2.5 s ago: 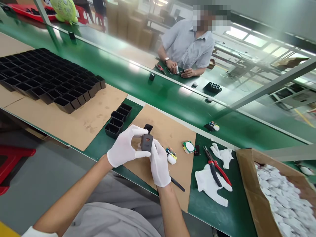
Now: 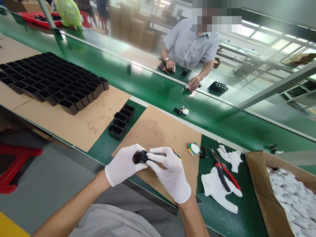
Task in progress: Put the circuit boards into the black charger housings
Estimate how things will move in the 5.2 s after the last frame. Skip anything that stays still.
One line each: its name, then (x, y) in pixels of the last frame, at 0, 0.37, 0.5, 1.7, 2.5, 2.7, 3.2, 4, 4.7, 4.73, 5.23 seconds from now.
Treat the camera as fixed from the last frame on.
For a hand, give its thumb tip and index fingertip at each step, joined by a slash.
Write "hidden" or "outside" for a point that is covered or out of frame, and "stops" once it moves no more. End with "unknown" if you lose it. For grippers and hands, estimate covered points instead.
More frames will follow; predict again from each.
assembled black charger: (141, 157) (140, 158) (140, 158) (144, 161) (159, 147) (145, 151) (167, 160) (145, 157) (147, 160) (147, 160) (174, 164)
left hand: (146, 164)/(146, 156) (144, 164)/(144, 157) (144, 164)/(144, 157) (143, 164)/(145, 161) (130, 150)/(133, 139) (122, 146)/(127, 136) (122, 145)/(127, 138) (123, 144)/(129, 139) (130, 145)/(135, 144) (130, 145)/(135, 144) (133, 149)/(135, 145)
right hand: (149, 157)/(145, 156) (148, 161)/(143, 158) (148, 161)/(143, 159) (146, 165)/(142, 160) (157, 152)/(154, 144) (146, 152)/(144, 146) (146, 170)/(149, 154) (149, 158)/(149, 152) (146, 162)/(147, 157) (146, 162)/(148, 158) (172, 164)/(169, 158)

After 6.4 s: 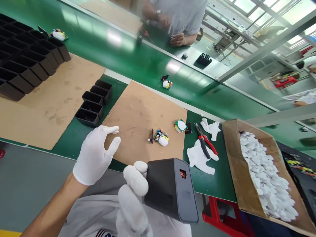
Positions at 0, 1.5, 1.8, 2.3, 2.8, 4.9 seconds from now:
assembled black charger: (172, 190) (152, 166) (145, 164) (135, 162) (140, 159) (129, 128)
green circuit board with plug cap: (166, 83) (166, 83) (166, 83) (166, 83) (166, 83) (115, 27)
left hand: (117, 136)/(118, 130) (118, 137)/(118, 130) (118, 137)/(118, 130) (118, 136)/(118, 129) (117, 152)/(123, 136) (139, 142)/(133, 116)
right hand: (168, 169)/(140, 166) (157, 153)/(143, 155) unknown

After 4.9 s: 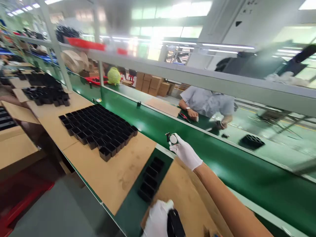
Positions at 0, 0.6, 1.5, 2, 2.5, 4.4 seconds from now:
assembled black charger: (175, 224) (173, 235) stops
green circuit board with plug cap: (172, 139) outside outside outside outside outside
open black charger housing: (146, 193) (140, 203) outside outside outside outside
left hand: outside/(175, 204) (146, 201)/(137, 186) outside outside outside outside
right hand: (172, 134)/(168, 139) outside outside outside outside outside

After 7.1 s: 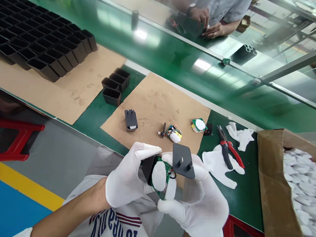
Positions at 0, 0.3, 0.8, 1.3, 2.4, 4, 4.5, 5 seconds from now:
green circuit board with plug cap: (164, 176) (161, 175) (162, 175) (182, 179) (166, 175) (159, 160) (160, 161) (170, 178)
open black charger housing: (150, 169) (148, 168) (149, 169) (154, 170) hidden (151, 161) (150, 161) (154, 163)
left hand: (161, 177)/(162, 148) (163, 182)/(162, 148) (165, 183)/(163, 148) (169, 189)/(162, 151) unknown
right hand: (151, 194)/(165, 163) (150, 192)/(165, 166) (152, 195)/(169, 165) (166, 200)/(180, 159) (160, 191)/(173, 159) (147, 174)/(165, 150) (148, 171)/(158, 152) (151, 195)/(168, 156)

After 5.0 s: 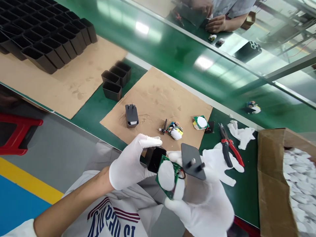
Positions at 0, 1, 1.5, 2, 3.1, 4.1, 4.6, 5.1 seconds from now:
green circuit board with plug cap: (172, 175) (161, 161) (160, 157) (175, 170) (162, 162) (159, 157) (160, 154) (159, 140)
open black charger housing: (156, 159) (149, 157) (148, 157) (155, 159) (149, 158) (148, 157) (149, 156) (153, 151)
left hand: (163, 169)/(162, 143) (163, 169)/(164, 145) (160, 167)/(163, 143) (162, 168)/(162, 143) (162, 170)/(162, 144) (161, 168)/(161, 143) (157, 160)/(159, 142) (143, 151)/(147, 142)
right hand: (153, 192)/(171, 153) (151, 174)/(164, 155) (150, 167)/(159, 148) (163, 188)/(180, 157) (153, 175)/(163, 158) (148, 167)/(157, 145) (146, 169)/(162, 162) (154, 153)/(160, 144)

